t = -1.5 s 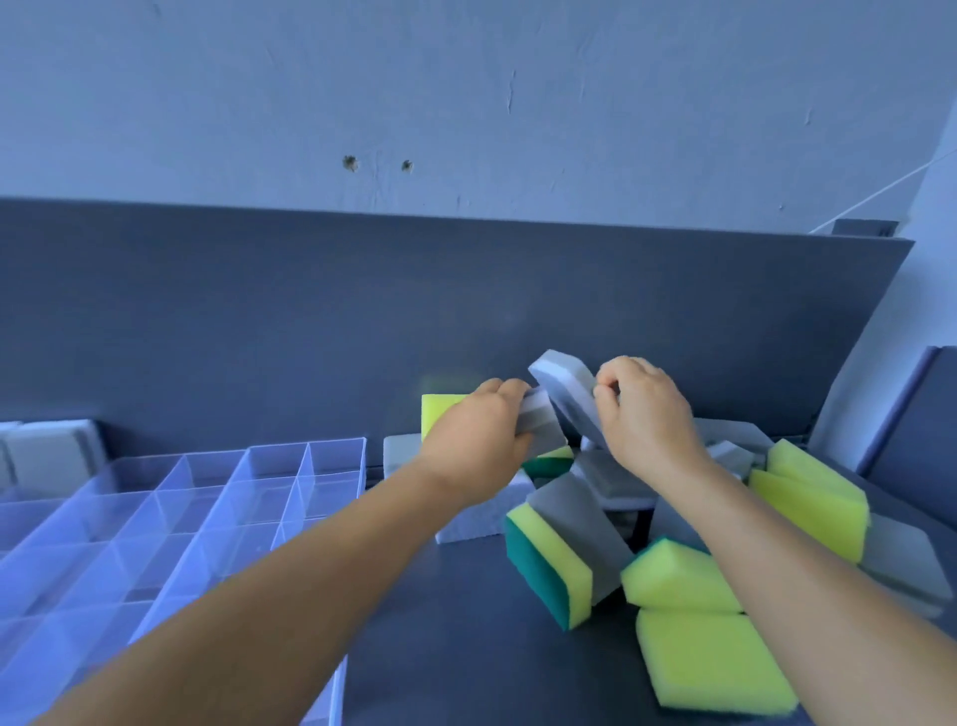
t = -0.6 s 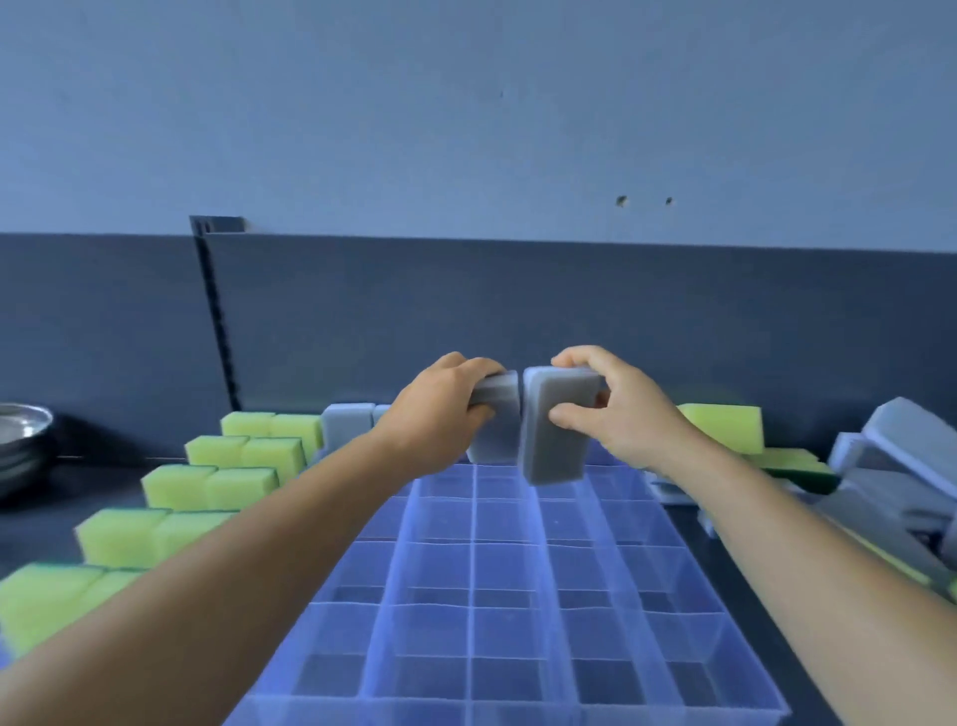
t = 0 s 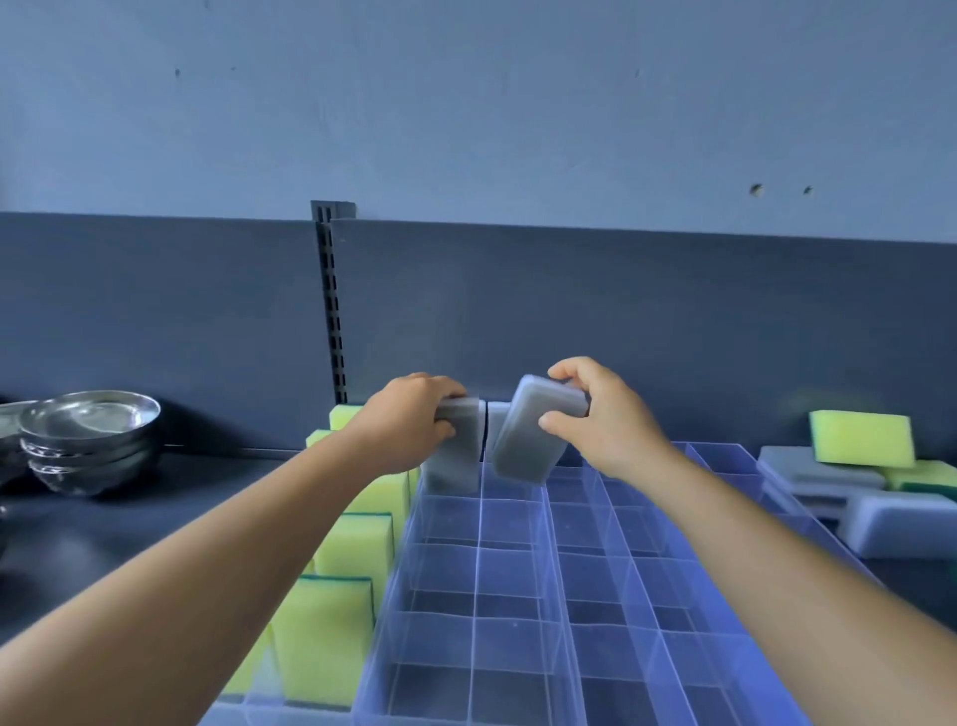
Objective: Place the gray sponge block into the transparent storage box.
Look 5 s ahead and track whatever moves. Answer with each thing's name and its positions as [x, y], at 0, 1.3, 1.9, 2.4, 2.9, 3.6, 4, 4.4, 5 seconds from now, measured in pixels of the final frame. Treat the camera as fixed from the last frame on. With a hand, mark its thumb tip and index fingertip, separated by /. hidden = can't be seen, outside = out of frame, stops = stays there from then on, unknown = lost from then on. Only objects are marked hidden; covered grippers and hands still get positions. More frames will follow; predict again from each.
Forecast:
gray sponge block: [535, 430] [510, 451] stops
gray sponge block: [902, 525] [902, 525] [902, 525] [902, 525] [913, 536] outside [948, 469] [749, 466] [465, 459]
gray sponge block: outside outside outside outside outside outside outside [841, 456] [563, 465]
left hand: [449, 419]/[463, 391] [523, 466]/[518, 415] [794, 503]/[772, 447] outside/[939, 482] [921, 525]/[912, 501] outside outside/[948, 431] [806, 464]/[796, 391] [463, 442]/[469, 396]
right hand: [545, 412]/[548, 377] [555, 466]/[571, 403] [835, 523]/[848, 450] outside outside outside outside [844, 429]/[817, 390] [574, 436]/[556, 396]

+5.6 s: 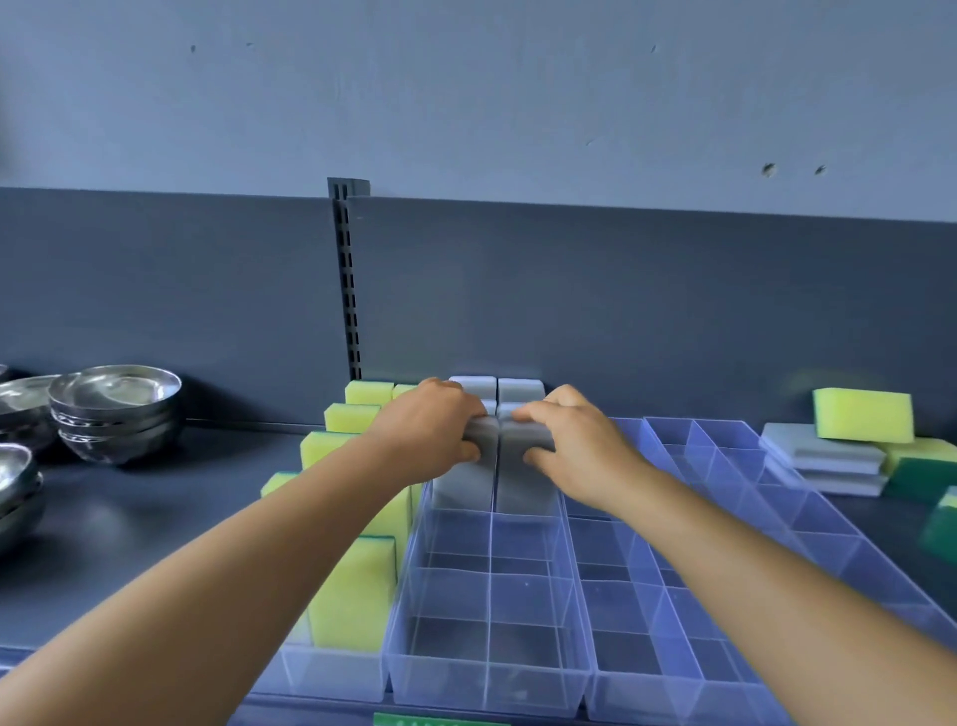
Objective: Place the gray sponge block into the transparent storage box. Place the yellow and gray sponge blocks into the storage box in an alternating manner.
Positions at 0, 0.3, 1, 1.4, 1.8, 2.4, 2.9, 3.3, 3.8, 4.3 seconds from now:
gray sponge block: [468, 464] [471, 472] [448, 455] stops
yellow and green sponge: [863, 415] [863, 415] [863, 415] [863, 415] [863, 415] [879, 431] [897, 431] [946, 416] [796, 408] [648, 449]
yellow and green sponge: [942, 527] [942, 527] [942, 527] [942, 527] [942, 527] outside outside outside [831, 442] [693, 452]
left hand: [475, 443]/[463, 434] [470, 460]/[457, 459] [658, 462]/[633, 415] [876, 463]/[845, 402] [941, 455]/[919, 394] [870, 444]/[844, 412] [879, 450]/[871, 379] [940, 454]/[905, 412] [816, 456]/[798, 362] [675, 457]/[658, 370]
right hand: [524, 445]/[510, 407] [521, 455]/[507, 419] [680, 473]/[688, 404] [910, 480]/[902, 408] outside [952, 506]/[919, 464] outside outside [870, 423]/[819, 368] [680, 433]/[674, 392]

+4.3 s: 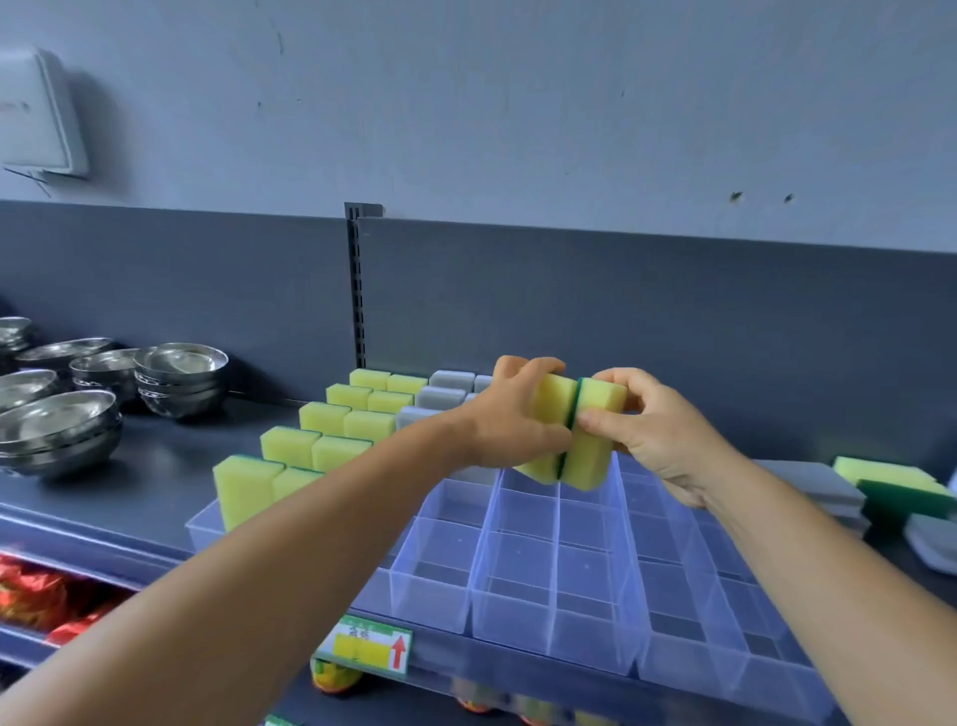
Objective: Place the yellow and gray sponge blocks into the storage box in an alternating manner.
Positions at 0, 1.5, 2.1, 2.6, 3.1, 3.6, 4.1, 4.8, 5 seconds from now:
yellow and green sponge: [549, 427] [547, 405] [543, 422] stops
yellow and green sponge: [592, 434] [589, 412] [581, 425] stops
gray sponge block: [810, 482] [810, 482] [810, 482] [810, 482] [810, 482] [810, 482] [795, 470] [786, 480] [803, 465]
gray sponge block: [808, 513] [808, 513] [808, 513] [808, 513] [808, 513] [808, 513] [808, 513] [820, 520] [861, 484]
left hand: [564, 432]/[568, 363] [541, 389]/[549, 374] [529, 401]/[538, 398] [592, 432]/[599, 401] [795, 493]/[782, 451] [824, 493]/[792, 473] [791, 482]/[763, 454] [799, 490]/[777, 428] [835, 489]/[828, 403]
right hand: [575, 414]/[583, 383] [599, 396]/[598, 384] [590, 415]/[588, 398] [632, 441]/[640, 405] [855, 518]/[862, 457] [937, 532]/[922, 505] [868, 516]/[869, 516] [837, 498]/[833, 480] [875, 470]/[866, 434]

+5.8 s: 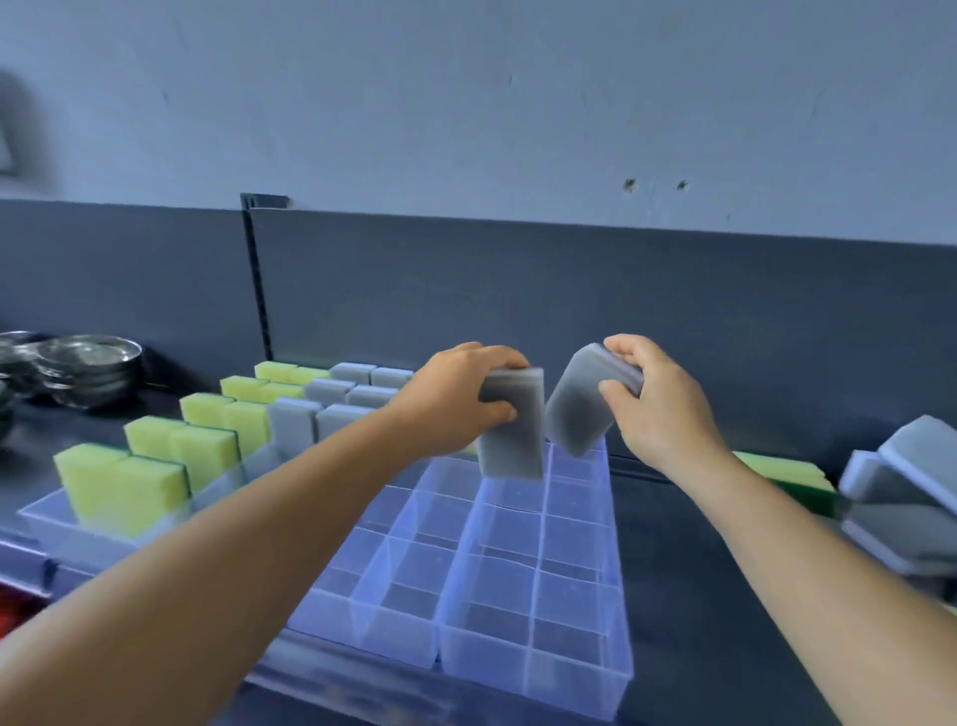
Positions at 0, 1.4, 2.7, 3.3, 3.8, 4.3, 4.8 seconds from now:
gray sponge block: [511, 424] [268, 467] hidden hidden hidden hidden [256, 445]
gray sponge block: [588, 398] [312, 474] hidden hidden hidden hidden [312, 456]
gray sponge block: [915, 535] [915, 535] [915, 535] [915, 535] [909, 519] [834, 460] [669, 469]
gray sponge block: outside outside outside outside outside [949, 520] [785, 475]
left hand: [507, 407]/[528, 370] [252, 459]/[279, 433] [826, 571]/[813, 487] [948, 552]/[918, 502] [903, 527]/[870, 494] [841, 498]/[793, 446] [693, 485]/[682, 386]
right hand: [613, 379]/[603, 342] [322, 453]/[319, 422] [878, 594]/[889, 508] outside outside outside [814, 454]/[774, 401]

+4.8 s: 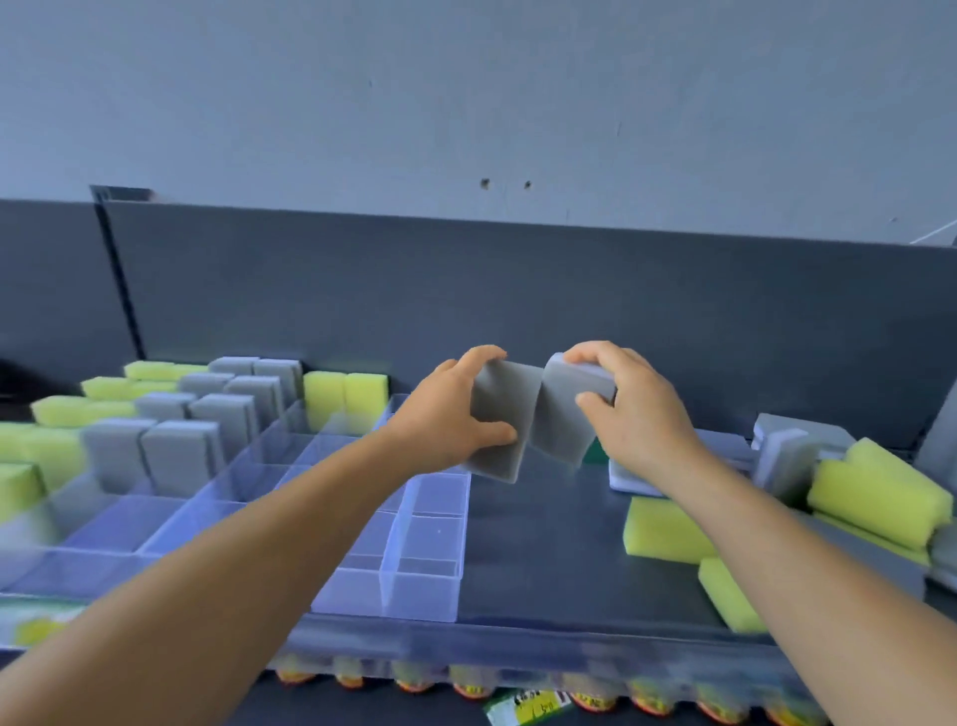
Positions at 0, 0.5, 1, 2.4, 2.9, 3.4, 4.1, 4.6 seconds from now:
gray sponge block: [504, 419] [264, 425] [38, 457] [74, 480] stops
gray sponge block: [570, 409] [281, 423] [24, 462] hidden [108, 505] hidden hidden hidden
left hand: [511, 426]/[505, 349] [256, 407]/[273, 363] [23, 436]/[53, 392] [204, 495]/[230, 424] [519, 514]/[523, 443] [701, 523]/[686, 467] [695, 494]/[688, 474] [689, 492]/[699, 475]
right hand: [593, 392]/[566, 354] [357, 392]/[325, 356] [141, 420]/[119, 385] [235, 502]/[278, 423] [546, 532]/[568, 456] [761, 526]/[753, 458] [827, 471]/[768, 408] [808, 454]/[769, 426]

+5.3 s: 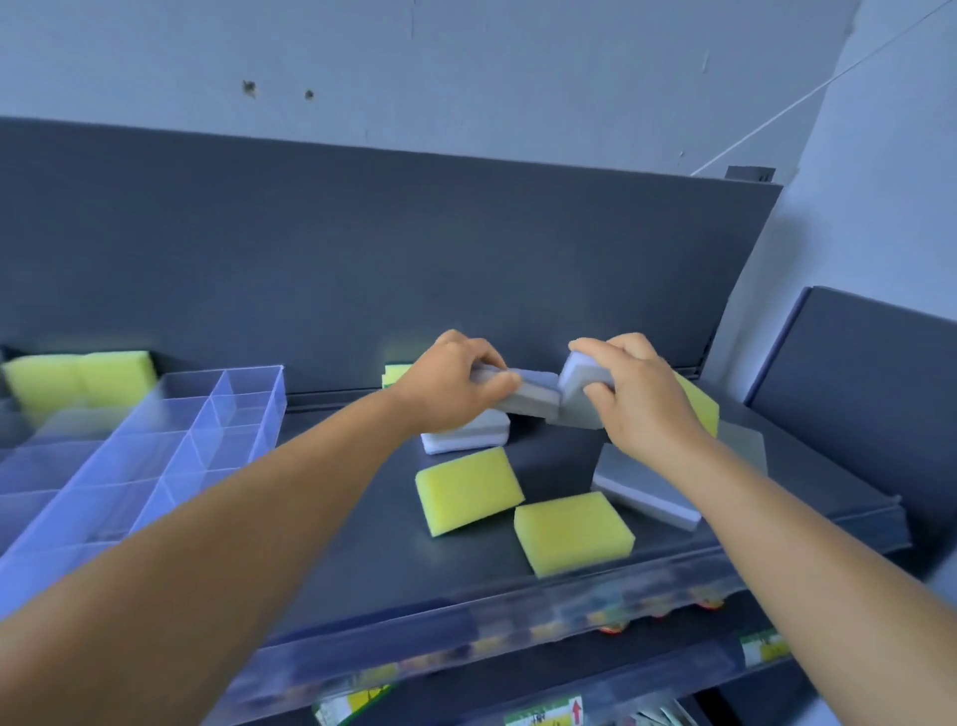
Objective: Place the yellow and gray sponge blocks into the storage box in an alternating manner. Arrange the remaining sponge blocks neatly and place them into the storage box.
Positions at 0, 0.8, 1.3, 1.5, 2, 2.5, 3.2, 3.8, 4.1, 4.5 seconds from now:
gray sponge block: [519, 392] [179, 318] [141, 348] [155, 349] [183, 360] [195, 368] [183, 368] stops
gray sponge block: [583, 389] [295, 328] [220, 340] [234, 348] [244, 364] stops
yellow and green sponge: [437, 396] [437, 396] [437, 396] [437, 396] [437, 396] [437, 396] [437, 396] [426, 400] [406, 422] [390, 441]
yellow and green sponge: [468, 489] [468, 489] [468, 489] [468, 489] [468, 489] [468, 489] [468, 489] [449, 488] [471, 465] [461, 479]
left hand: [515, 376]/[505, 376] [156, 317]/[168, 284] [126, 333]/[144, 299] [140, 328]/[163, 299] [168, 338]/[180, 313] [177, 362]/[195, 335] [348, 389]/[364, 349] [395, 402]/[410, 369] [373, 427]/[381, 396] [381, 455]/[369, 428]
right hand: [600, 378]/[573, 337] [301, 304]/[287, 281] [229, 319]/[211, 301] [234, 319]/[225, 304] [233, 342]/[230, 323] [237, 361]/[239, 321] [373, 408]/[395, 352] [439, 495]/[435, 446] [458, 466]/[471, 442] [428, 473]/[474, 452]

